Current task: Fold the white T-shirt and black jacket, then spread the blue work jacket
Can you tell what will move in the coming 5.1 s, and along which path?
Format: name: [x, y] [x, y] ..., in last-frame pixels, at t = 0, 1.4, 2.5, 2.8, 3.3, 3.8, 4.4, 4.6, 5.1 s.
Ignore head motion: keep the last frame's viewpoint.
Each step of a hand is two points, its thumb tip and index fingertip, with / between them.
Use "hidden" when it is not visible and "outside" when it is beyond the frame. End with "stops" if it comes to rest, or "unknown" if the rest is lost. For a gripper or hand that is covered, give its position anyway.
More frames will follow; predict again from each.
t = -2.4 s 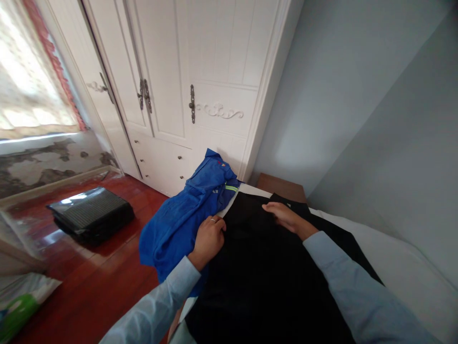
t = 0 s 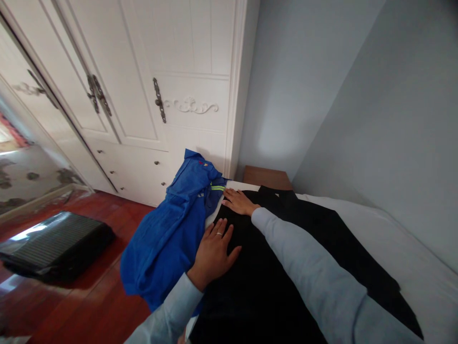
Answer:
left hand: [239, 247]/[233, 225] [256, 207]/[248, 196] [255, 205]/[247, 193] [253, 201]/[245, 190] [253, 201]/[245, 190] [253, 200]/[245, 190] [253, 201]/[245, 190] [253, 200]/[245, 190] [257, 198]/[251, 190]
right hand: [222, 202]/[222, 192] [253, 200]/[251, 193] [271, 203]/[272, 193] [269, 200]/[269, 190] [301, 200]/[300, 200] [313, 203]/[311, 205] [313, 200]/[312, 204] [321, 200]/[320, 204] [317, 253]/[307, 235]

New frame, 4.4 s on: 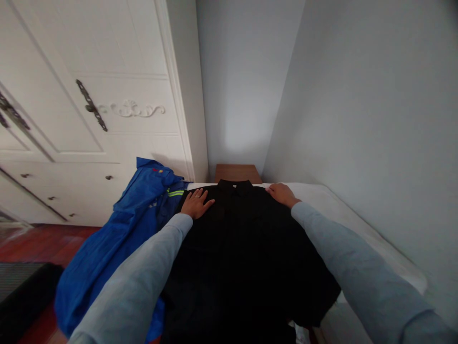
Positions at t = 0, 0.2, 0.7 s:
right hand: [268, 189]/[270, 192] [275, 188]/[275, 191] [269, 238]/[262, 223]

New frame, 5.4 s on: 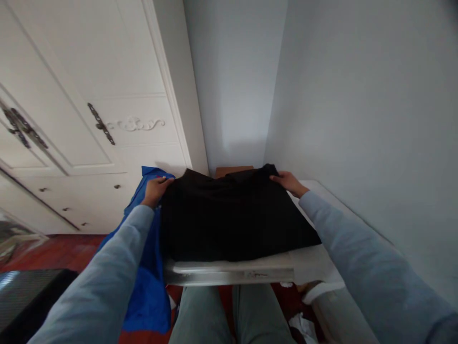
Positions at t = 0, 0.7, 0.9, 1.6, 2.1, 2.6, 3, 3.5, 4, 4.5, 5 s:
black jacket: [233, 218] [238, 222] [238, 224] [238, 225] [238, 226] [239, 222] [240, 222] [234, 227] [237, 225] [241, 224] [235, 222]
left hand: [174, 178]/[171, 186] [187, 190]/[183, 187] [189, 195]/[181, 189] [178, 223]/[173, 215] [169, 248]/[172, 230] [161, 244]/[170, 232] [211, 220]/[214, 208] [214, 206]/[211, 198] [209, 201]/[200, 195] stops
right hand: [268, 177]/[272, 181] [283, 188]/[285, 188] [275, 187]/[276, 182] [287, 203]/[293, 199] [307, 236]/[305, 227] [314, 234]/[309, 225] [265, 200]/[263, 194] [230, 193]/[232, 187] [240, 191]/[244, 184] [277, 188]/[281, 182] [257, 227]/[251, 211]

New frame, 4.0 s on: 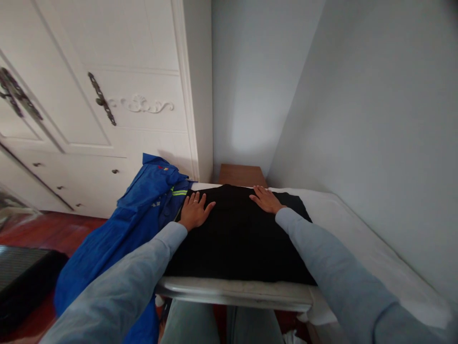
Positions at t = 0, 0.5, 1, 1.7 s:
right hand: [250, 196]/[253, 187] [292, 197]/[296, 191] [271, 246]/[263, 223] [235, 250]/[235, 227]

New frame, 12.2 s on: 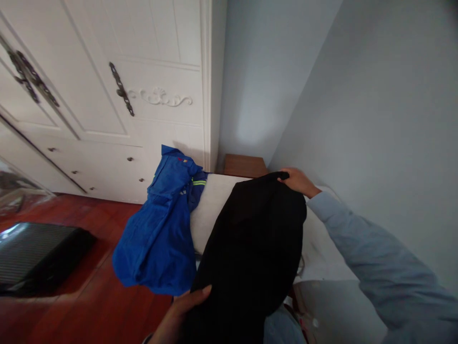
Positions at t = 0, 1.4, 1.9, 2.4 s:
black jacket: [250, 253] [319, 233] [321, 237] [325, 234]
right hand: [278, 179]/[278, 180] [306, 175]/[309, 177] [324, 188]/[318, 189] [327, 189]/[322, 189]

